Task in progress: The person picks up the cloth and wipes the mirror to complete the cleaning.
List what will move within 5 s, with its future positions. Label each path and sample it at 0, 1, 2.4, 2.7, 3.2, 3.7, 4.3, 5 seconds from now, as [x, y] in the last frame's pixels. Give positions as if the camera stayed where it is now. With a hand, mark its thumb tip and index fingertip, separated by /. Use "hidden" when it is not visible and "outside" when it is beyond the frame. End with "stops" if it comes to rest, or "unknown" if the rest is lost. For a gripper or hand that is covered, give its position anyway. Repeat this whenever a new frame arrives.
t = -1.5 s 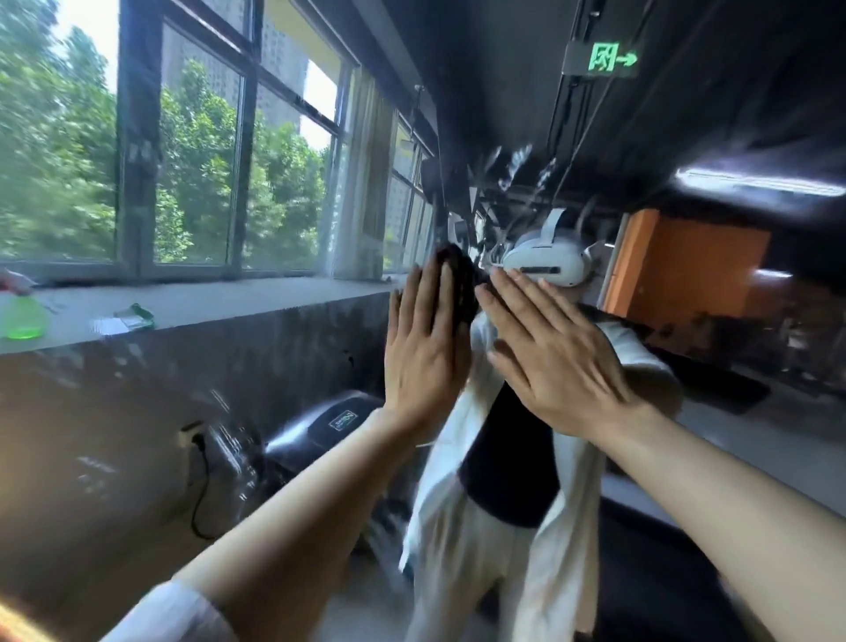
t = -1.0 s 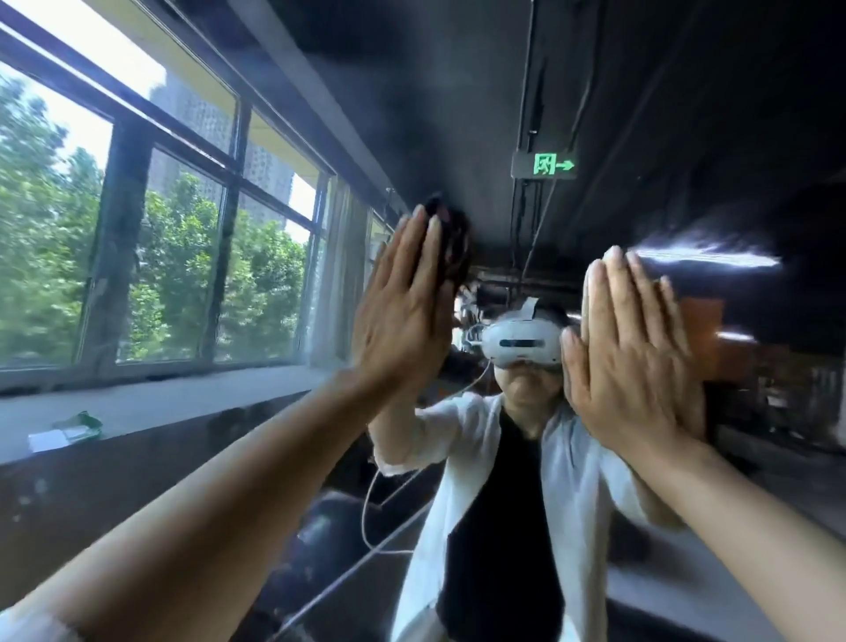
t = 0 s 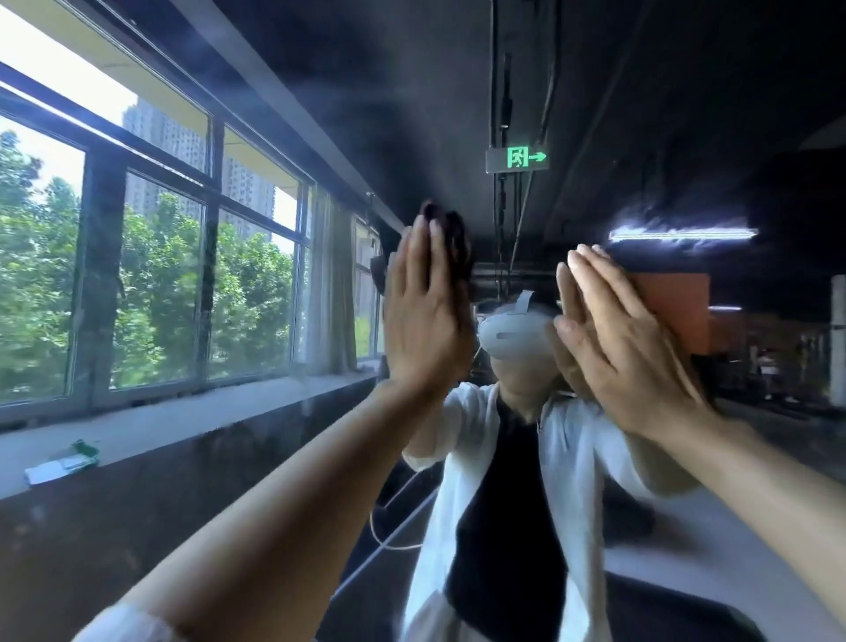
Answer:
dark maroon cloth: [434, 258] [642, 382] outside [833, 232] [393, 218] [300, 262] [664, 315] [262, 292]
left hand: [447, 272]/[423, 228] [620, 424]/[635, 355] [703, 403]/[724, 346] [589, 349]/[574, 278] [367, 326]/[343, 266] [312, 364]/[289, 301] [449, 398]/[437, 316] [267, 416]/[231, 350]
right hand: [565, 308]/[580, 248] [718, 416]/[700, 377] outside [807, 213]/outside [369, 236]/[395, 193] [303, 288]/[300, 240] [648, 325]/[684, 274] [246, 318]/[259, 267]

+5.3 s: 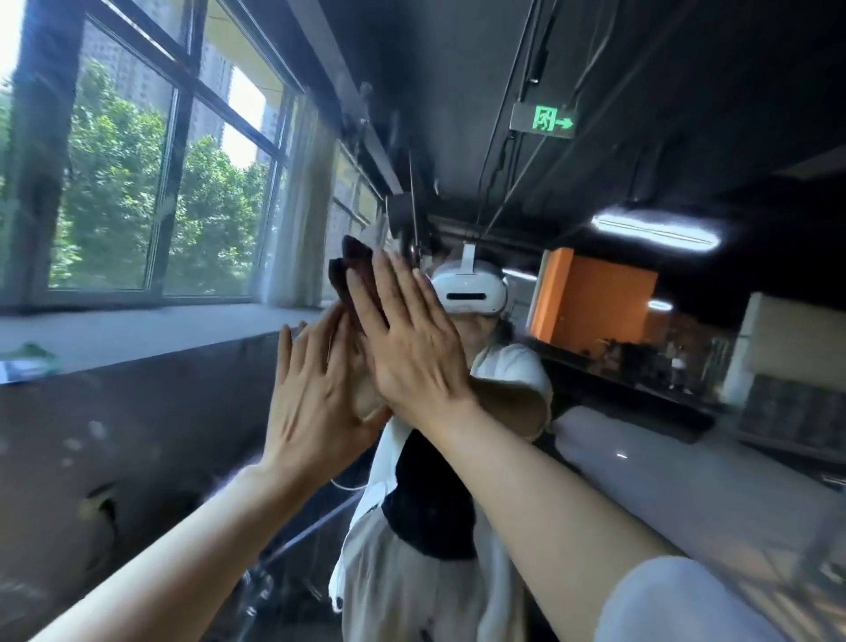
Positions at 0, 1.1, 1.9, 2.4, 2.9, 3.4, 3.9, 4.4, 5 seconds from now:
dark maroon cloth: [364, 285] [584, 453] [617, 548] [343, 556] outside outside outside outside outside
left hand: [400, 399]/[348, 306] [377, 544]/[372, 444] outside/[368, 553] outside/[319, 586] outside/[348, 639] outside outside outside outside
right hand: [366, 317]/[360, 264] [563, 473]/[607, 435] [592, 572]/[639, 535] [344, 594]/[329, 545] outside/[575, 627] outside outside outside outside

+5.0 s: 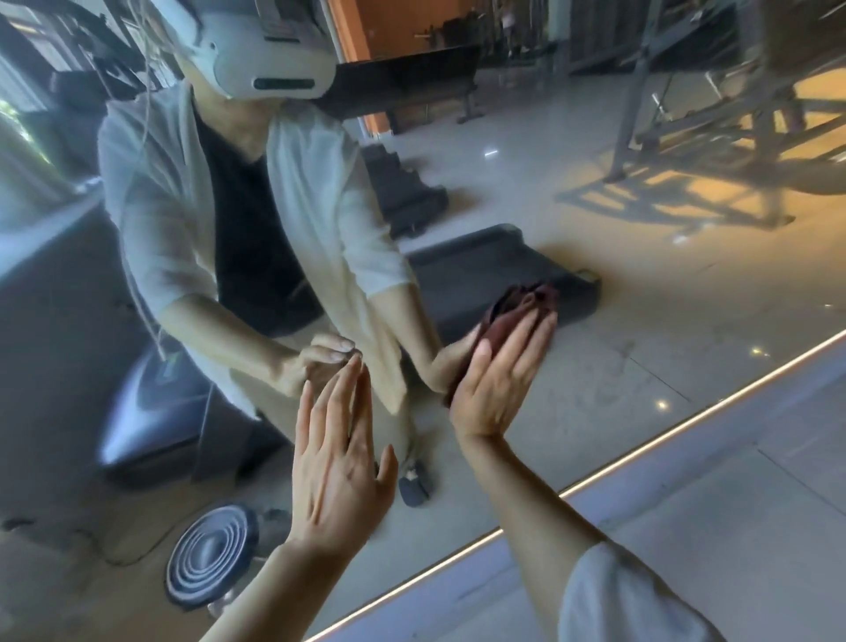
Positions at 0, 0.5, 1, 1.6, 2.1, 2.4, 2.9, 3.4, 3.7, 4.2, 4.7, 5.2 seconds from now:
dark maroon cloth: [509, 327] [625, 309] [440, 388] [40, 532] outside outside outside outside outside outside hidden outside
left hand: [382, 445]/[356, 362] [469, 437]/[461, 363] [354, 546]/[344, 463] outside outside outside outside outside outside outside unknown
right hand: [495, 334]/[534, 310] [628, 297]/[652, 287] [413, 412]/[440, 374] [59, 550]/outside [41, 573]/outside outside outside outside outside outside unknown

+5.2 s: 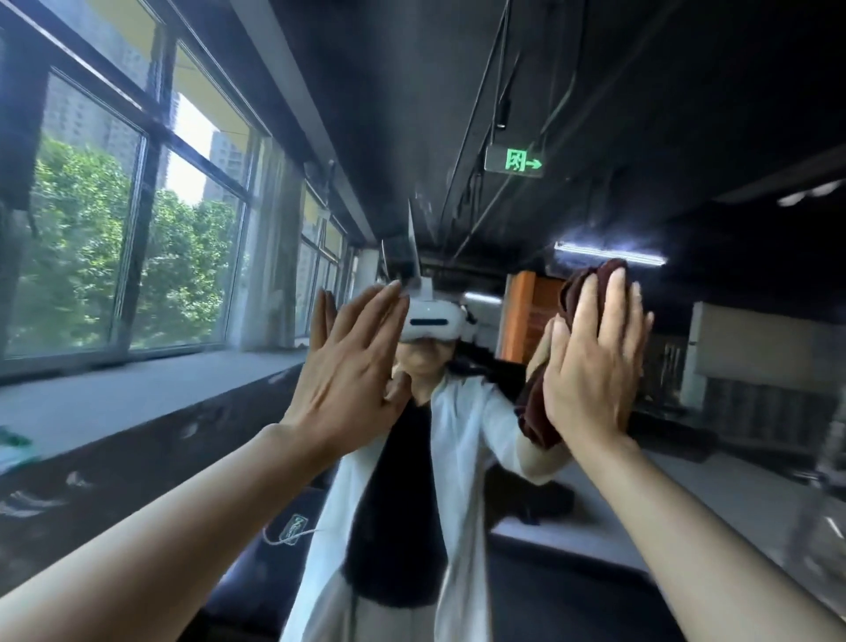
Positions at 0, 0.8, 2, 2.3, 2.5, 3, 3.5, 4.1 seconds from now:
dark maroon cloth: [575, 338] [530, 231] [663, 277] [628, 309] [519, 284] [323, 252] [592, 358] [540, 439]
left hand: [402, 377]/[398, 298] [373, 299]/[355, 219] [545, 345]/[556, 273] [505, 345]/[523, 264] [432, 342]/[424, 251] [303, 397]/[286, 306] [425, 456]/[460, 364] [403, 496]/[453, 395]
right hand: [567, 318]/[599, 282] [519, 204]/[552, 171] [678, 245]/[709, 208] [625, 278]/[661, 242] [499, 255]/[530, 212] [304, 250]/[304, 191] [582, 341]/[597, 293] [525, 425]/[537, 375]

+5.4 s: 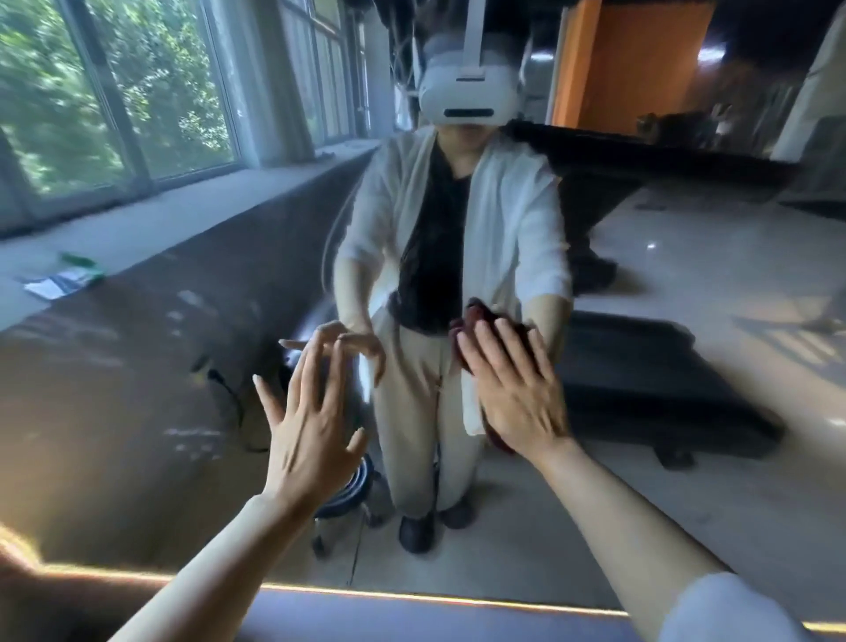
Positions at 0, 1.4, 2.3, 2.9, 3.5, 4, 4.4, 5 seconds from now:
dark maroon cloth: [492, 355] [457, 414] [312, 372] [278, 321] [203, 278] [158, 279] [181, 243] [48, 171]
left hand: [356, 445]/[338, 342] [330, 468]/[326, 362] [241, 385]/[255, 339] [175, 385]/[174, 319] [110, 382]/[120, 309] [105, 371]/[118, 306] [94, 374]/[115, 309] outside
right hand: [484, 363]/[470, 325] [466, 432]/[432, 400] [297, 363]/[342, 340] [266, 306]/[312, 282] [182, 253]/[240, 231] [144, 272]/[173, 233] [156, 220]/[208, 187] [16, 156]/[4, 87]

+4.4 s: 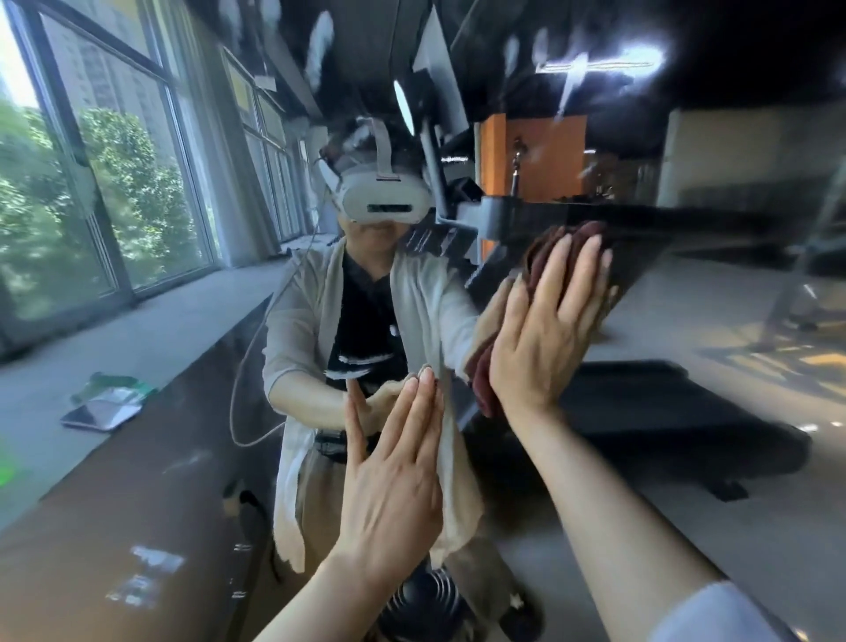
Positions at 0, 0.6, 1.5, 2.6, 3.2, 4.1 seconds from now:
dark maroon cloth: [542, 302] [448, 242] [409, 59] outside outside [548, 215]
left hand: [428, 466]/[433, 387] [394, 136]/[407, 36] [400, 130]/[381, 10] [489, 78]/outside [541, 89]/outside [464, 239]/[476, 135]
right hand: [534, 281]/[577, 246] [415, 230]/[408, 168] [370, 10]/outside outside outside [526, 190]/[545, 130]

